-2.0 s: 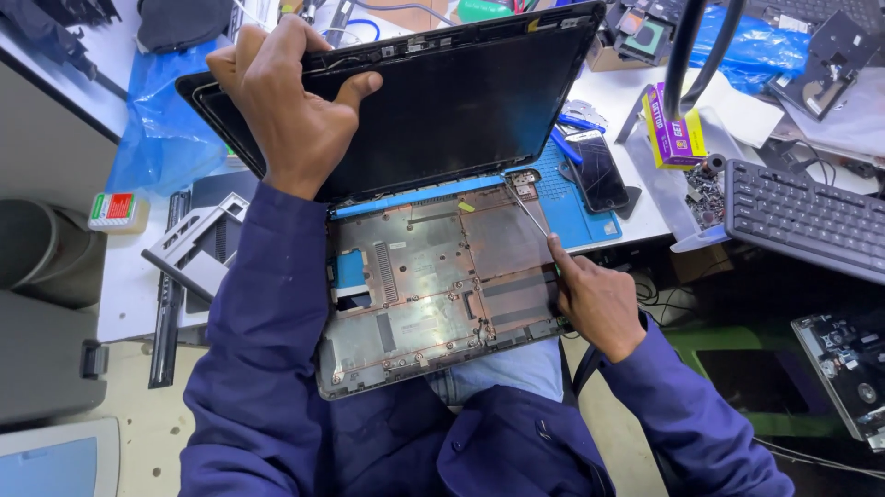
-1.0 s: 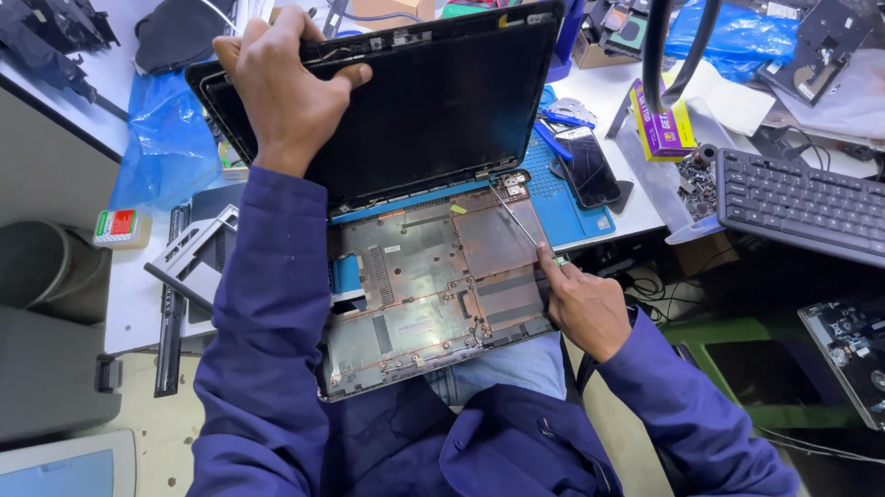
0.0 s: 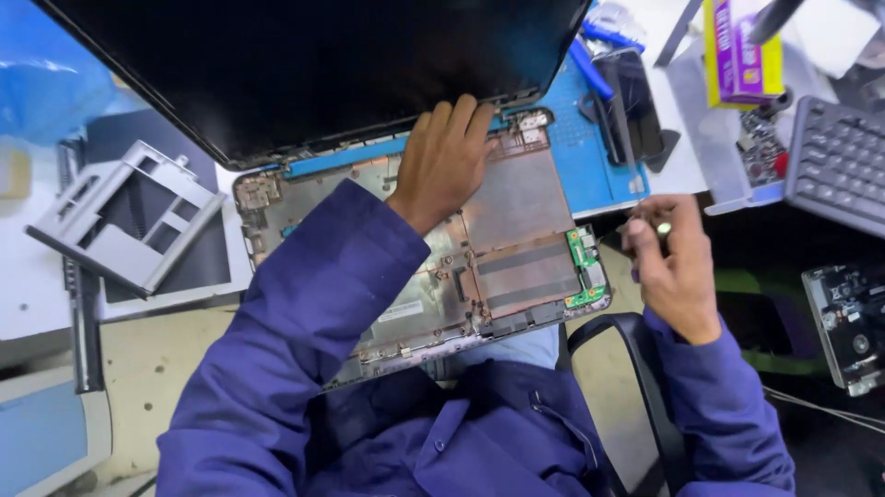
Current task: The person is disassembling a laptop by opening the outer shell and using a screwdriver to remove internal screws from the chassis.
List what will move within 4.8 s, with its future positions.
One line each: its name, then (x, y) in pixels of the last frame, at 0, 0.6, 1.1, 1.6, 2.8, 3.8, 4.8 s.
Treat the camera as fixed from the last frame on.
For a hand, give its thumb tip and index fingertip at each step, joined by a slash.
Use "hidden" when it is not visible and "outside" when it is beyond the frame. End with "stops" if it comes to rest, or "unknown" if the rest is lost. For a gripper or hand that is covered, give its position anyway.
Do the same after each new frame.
long red-handled screwdriver: (629, 173) hidden hidden hidden (527, 96) (487, 108) (514, 78)
small green screwdriver: (662, 228) hidden hidden (596, 25) (576, 123) (557, 116) (596, 104)
left hand: (495, 139)/(487, 105) (495, 136)/(491, 104) (490, 127)/(489, 98) (496, 143)/(491, 106) (508, 142)/(503, 108) stops
right hand: (638, 222)/(637, 207) (615, 43)/(620, 65) (540, 10)/(547, 23) (561, 23)/(571, 29) (537, 125)/(544, 96) (531, 133)/(530, 106) (554, 110)/(562, 94)

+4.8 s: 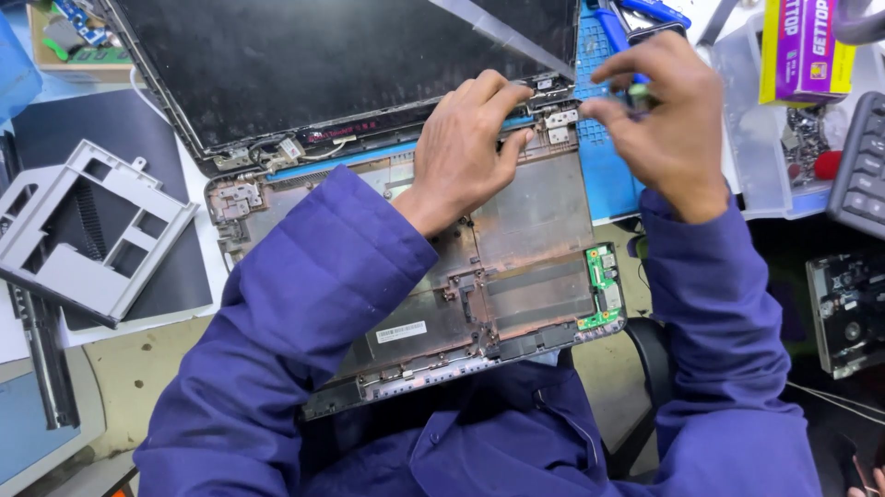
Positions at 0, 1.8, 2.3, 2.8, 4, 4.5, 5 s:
opened black ASUS laptop: (394, 173) (378, 159) (371, 164) (379, 161) (377, 159) (378, 154) (385, 147)
long red-handled screwdriver: (539, 55) (747, 9) hidden hidden (600, 34) (623, 16) outside
small green screwdriver: (639, 94) (578, 89) stops
left hand: (531, 129)/(526, 94) (531, 93)/(552, 82) (531, 102)/(564, 94) (545, 101)/(560, 93) (530, 101)/(561, 75) (534, 96)/(561, 79) (543, 99)/(560, 82)
right hand: (584, 97)/(598, 79) outside unknown

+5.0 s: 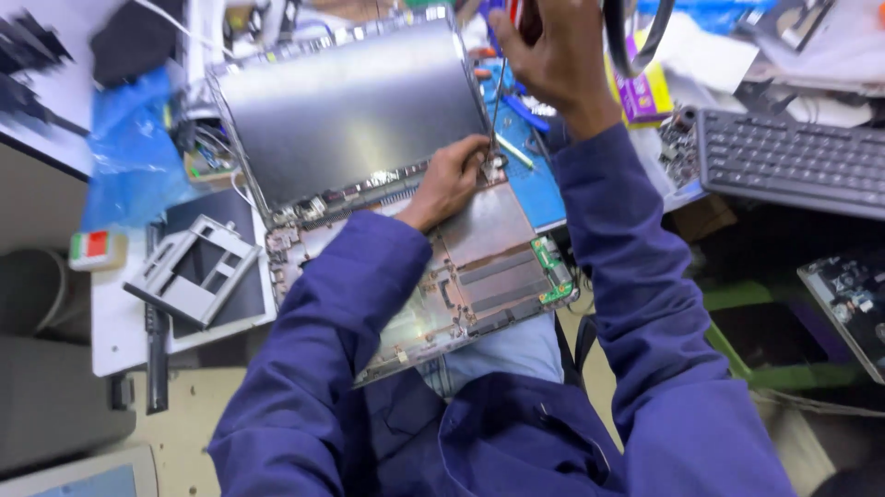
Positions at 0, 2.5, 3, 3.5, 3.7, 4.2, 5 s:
long red-handled screwdriver: (502, 69) hidden hidden (485, 94) (483, 85) (521, 86) (503, 86)
left hand: (482, 153)/(493, 144) (453, 155)/(475, 121) (454, 160)/(482, 127) (450, 161)/(472, 127) (448, 166)/(470, 130) (475, 177)/(468, 130) (462, 168)/(485, 126)

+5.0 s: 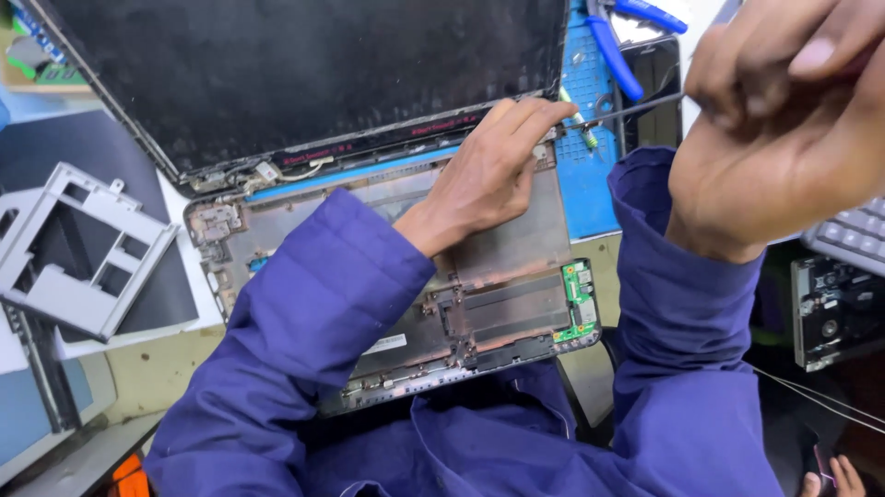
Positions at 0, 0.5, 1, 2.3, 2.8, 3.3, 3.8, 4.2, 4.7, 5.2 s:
opened black ASUS laptop: (373, 173) (368, 163) (355, 159) (369, 157) (553, 194) (412, 193) (372, 174) (383, 203) (483, 235) (371, 165)
long red-handled screwdriver: (657, 102) (593, 142) (546, 172) hidden (589, 181) stops
left hand: (511, 155)/(572, 108) (571, 154)/(587, 66) (529, 122)/(577, 130) (568, 152)/(595, 123) unknown
right hand: outside/(816, 68) (533, 274)/(524, 280) (486, 284)/(480, 288) (568, 208)/(562, 184) (601, 345)/(579, 305) (604, 496)/(599, 442) (538, 356)/(510, 334) (488, 362)/(483, 310) (510, 310)/(511, 286) (501, 354)/(482, 315)

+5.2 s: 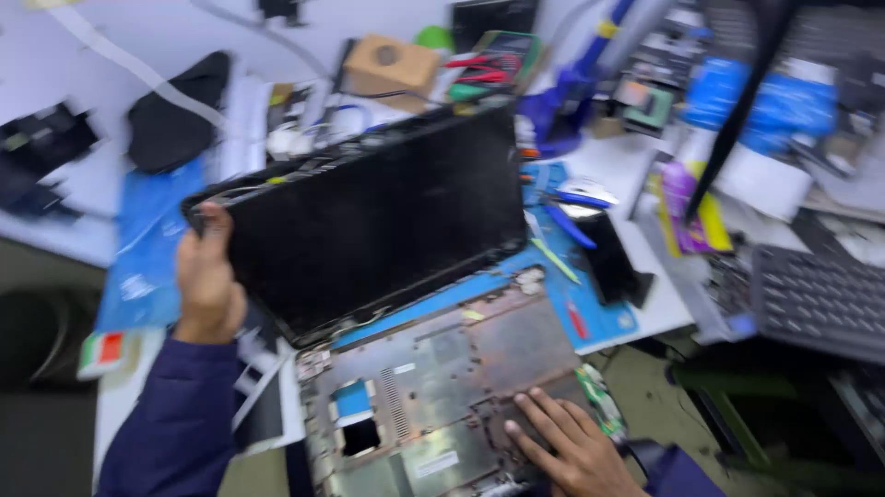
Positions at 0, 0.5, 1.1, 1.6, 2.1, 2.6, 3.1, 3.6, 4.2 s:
opened black ASUS laptop: (415, 304) (418, 305) (425, 321) stops
left hand: (216, 209)/(231, 217) (318, 260)/(272, 214) (431, 471)/(424, 421) (411, 460)/(408, 414) (411, 459)/(404, 415) (398, 453)/(392, 408) (411, 474)/(400, 417) (434, 494)/(416, 431) (418, 473)/(405, 416)
right hand: (528, 461)/(506, 421) (554, 460)/(524, 428) outside outside outside outside outside outside/(557, 488) outside/(550, 485)

